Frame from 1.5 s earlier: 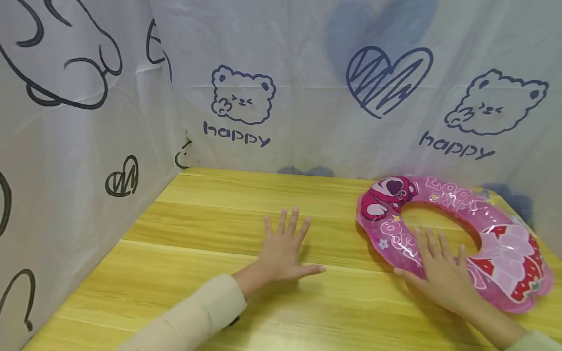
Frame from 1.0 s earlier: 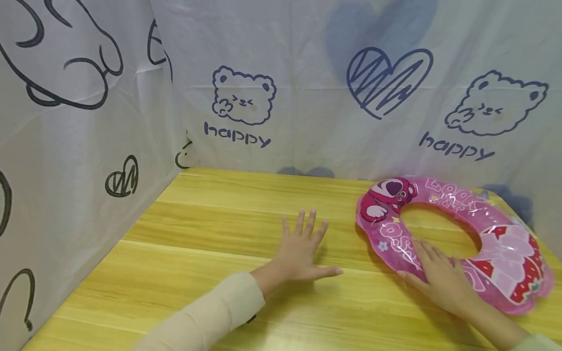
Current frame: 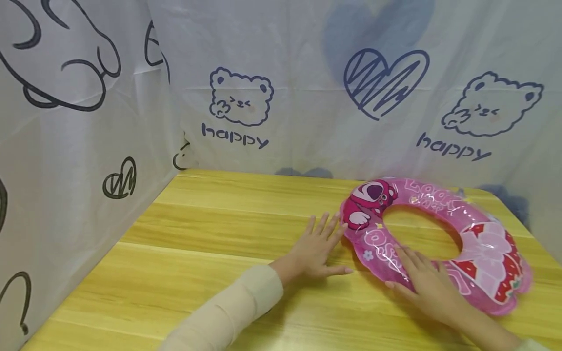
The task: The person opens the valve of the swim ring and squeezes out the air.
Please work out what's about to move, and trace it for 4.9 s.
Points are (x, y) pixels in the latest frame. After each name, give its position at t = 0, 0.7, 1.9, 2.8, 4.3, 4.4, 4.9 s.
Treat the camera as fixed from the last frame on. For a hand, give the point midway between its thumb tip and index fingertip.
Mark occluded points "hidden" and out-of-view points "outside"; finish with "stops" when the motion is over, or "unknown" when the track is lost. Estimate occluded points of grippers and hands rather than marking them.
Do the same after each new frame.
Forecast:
pink inflatable swim ring: (434, 244) (423, 244) (388, 241) (368, 245) (334, 241) (332, 240) (328, 239)
left hand: (343, 242) (357, 238) (339, 243) unknown
right hand: (381, 260) (377, 264) (354, 268) (358, 255) (379, 243) (378, 244) (370, 248)

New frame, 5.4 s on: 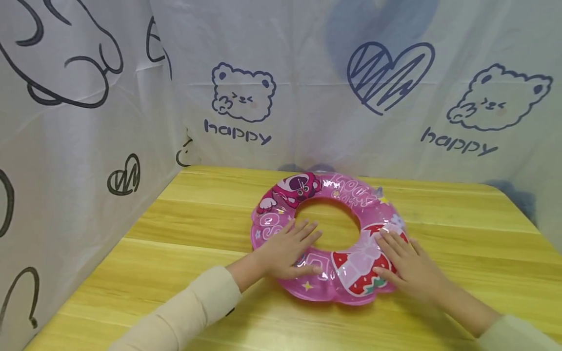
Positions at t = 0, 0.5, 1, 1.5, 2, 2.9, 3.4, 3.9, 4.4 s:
pink inflatable swim ring: (329, 236) (329, 236) (332, 237) (332, 240) (332, 240) (323, 236) (319, 234) stops
left hand: (316, 246) (324, 256) (326, 263) (318, 267) (307, 266) (289, 245) (280, 234) (279, 227) (296, 232)
right hand: (368, 249) (365, 250) (364, 253) (363, 253) (367, 253) (354, 262) (341, 271) (332, 280) (351, 251)

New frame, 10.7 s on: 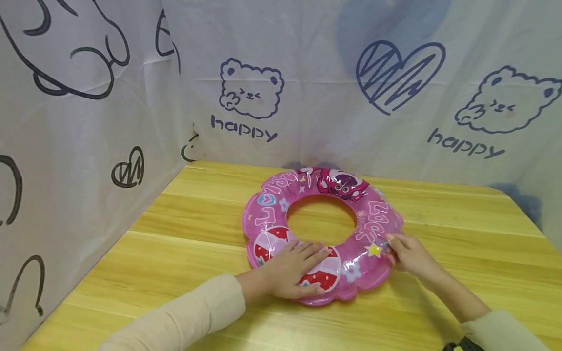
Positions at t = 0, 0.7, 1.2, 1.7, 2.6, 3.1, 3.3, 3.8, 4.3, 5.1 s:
right hand: (378, 240) (380, 241) (380, 240) (380, 240) (397, 231) (335, 243) (327, 249) (321, 258) unknown

